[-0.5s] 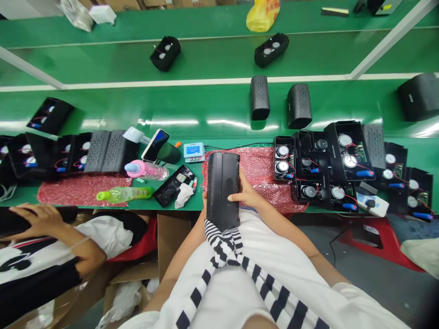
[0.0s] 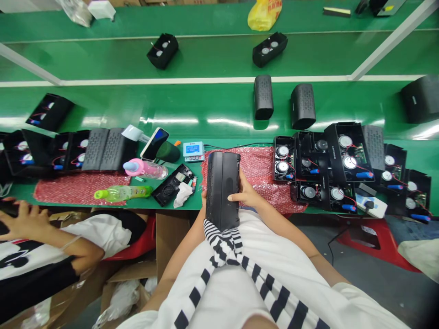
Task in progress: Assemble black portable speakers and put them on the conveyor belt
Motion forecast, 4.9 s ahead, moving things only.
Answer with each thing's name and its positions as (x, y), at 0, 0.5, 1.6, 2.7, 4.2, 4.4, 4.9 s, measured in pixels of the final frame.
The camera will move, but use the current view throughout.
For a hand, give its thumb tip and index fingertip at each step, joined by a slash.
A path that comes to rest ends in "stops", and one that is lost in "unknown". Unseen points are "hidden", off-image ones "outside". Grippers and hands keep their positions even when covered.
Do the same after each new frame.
black portable speaker: (223, 190) (221, 186) (208, 193) (210, 191) (212, 193) (211, 191) (223, 186)
right hand: (228, 198)/(236, 162) (224, 197)/(237, 160) (218, 200)/(227, 166) (219, 200)/(226, 168) (220, 200)/(227, 168) (220, 199)/(227, 169) (225, 193)/(236, 164)

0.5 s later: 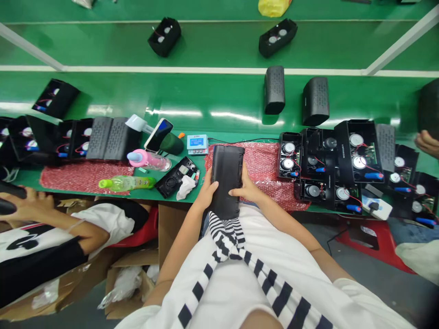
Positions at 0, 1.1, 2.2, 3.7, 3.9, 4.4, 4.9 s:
black portable speaker: (226, 181) (214, 187) (215, 186) (217, 187) (217, 186) (228, 181) (232, 176)
right hand: (228, 192)/(243, 155) (222, 195)/(232, 161) (223, 194)/(231, 162) (224, 195)/(232, 163) (224, 194)/(232, 164) (229, 188)/(241, 159) (235, 178)/(244, 156)

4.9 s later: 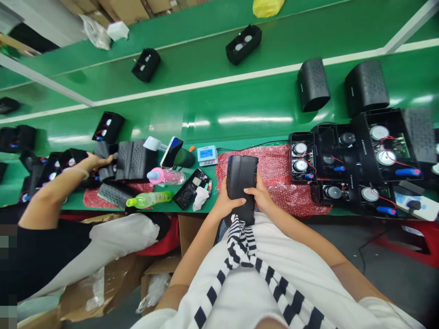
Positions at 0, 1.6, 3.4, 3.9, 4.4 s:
black portable speaker: (241, 188) (264, 95) stops
left hand: (245, 200)/(230, 176) (229, 158)/(220, 150) (227, 235)/(229, 238) (227, 233)/(228, 238) (216, 229)/(212, 238)
right hand: (246, 189)/(253, 164) (261, 176)/(260, 180) unknown

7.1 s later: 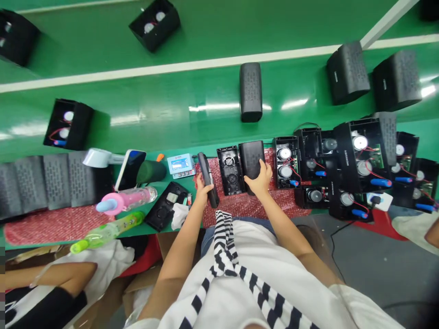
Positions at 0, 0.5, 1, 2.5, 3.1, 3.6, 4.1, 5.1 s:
black speaker grille cover: (253, 165) (271, 165) (266, 204) (240, 210) (262, 225) (256, 228) (237, 222) (204, 209)
open speaker body with drivers and battery: (364, 154) (364, 154) (364, 154) (364, 154) (364, 154) (358, 150) (355, 149) (247, 214)
left hand: (213, 183)/(203, 171) (204, 182)/(203, 175) (221, 197)/(215, 184) (204, 210)/(199, 202) (247, 214)/(244, 207) (242, 210)/(240, 210) (218, 214)/(217, 213) (178, 222)/(180, 222)
right hand: (246, 176)/(259, 160) (272, 169)/(269, 163) (274, 206)/(266, 205) (245, 203)/(241, 202) (255, 224)/(245, 214) (381, 150)/(384, 149) (369, 151)/(367, 147) (249, 208)/(243, 204)

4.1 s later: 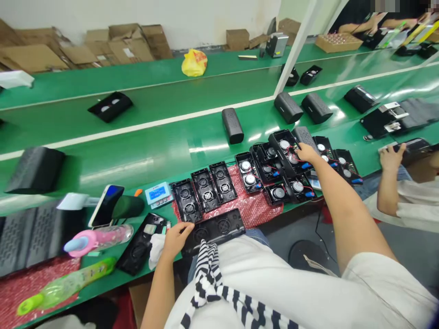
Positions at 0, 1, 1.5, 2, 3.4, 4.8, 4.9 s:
black speaker grille cover: (213, 231) (182, 229) (211, 229) (226, 230) (228, 228) (224, 229) (224, 229)
open speaker body with drivers and battery: (289, 152) (226, 228) (223, 236) (228, 242) (230, 239) hidden hidden
left hand: (193, 225)/(193, 228) (154, 246)/(157, 250) (185, 226)/(197, 226) (198, 226)/(200, 223) (204, 225)/(203, 225) (227, 242)/(217, 221) (227, 243)/(217, 222)
right hand: (296, 151)/(296, 149) (227, 221)/(221, 219) (233, 224)/(229, 212) (241, 216)/(249, 214) (241, 215)/(241, 212) (236, 239)/(229, 230) (236, 239)/(229, 231)

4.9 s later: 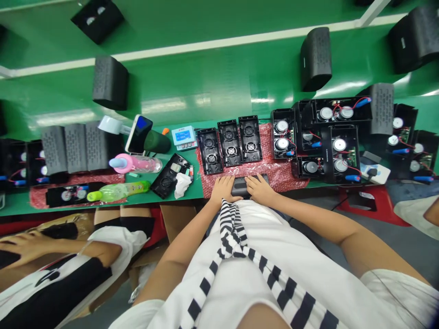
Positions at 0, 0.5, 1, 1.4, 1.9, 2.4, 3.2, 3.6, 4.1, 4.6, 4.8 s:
black speaker grille cover: (211, 151) (211, 151) (209, 151) (207, 150) (195, 149) (201, 145) (357, 162) (354, 160) (351, 158) (342, 146) (333, 134)
black speaker grille cover: (241, 185) (241, 184) (240, 186) (241, 185) (241, 187) (238, 178) (240, 172) stops
open speaker body with drivers and battery: (283, 134) (283, 134) (283, 134) (283, 134) (283, 134) (283, 134) (284, 134) (277, 142) (273, 145) (270, 146) (272, 140)
left hand: (241, 197)/(235, 177) (240, 194)/(235, 176) (205, 165)/(203, 166) (200, 166)/(200, 166) (194, 171)/(193, 170) (197, 168)/(196, 167) (292, 132)/(291, 133) (284, 137)/(283, 139) (280, 140)/(281, 142) (278, 141)/(281, 144) (272, 128)/(278, 119)
right hand: (251, 197)/(246, 188) (251, 197)/(245, 185) (251, 196)/(246, 183) (251, 195)/(246, 182) (252, 197)/(247, 185) (247, 178)/(245, 168) (351, 175)/(314, 160) unknown

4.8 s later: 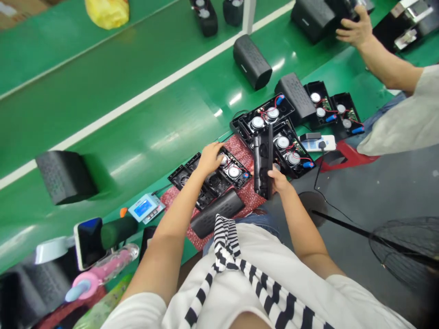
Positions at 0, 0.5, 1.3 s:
black speaker grille cover: (263, 162) (225, 162) (224, 162)
left hand: (222, 158)/(224, 147) (218, 207)/(216, 201) (128, 239)/(122, 233)
right hand: (266, 168)/(255, 158) (228, 176)/(234, 154) (225, 178)/(232, 156)

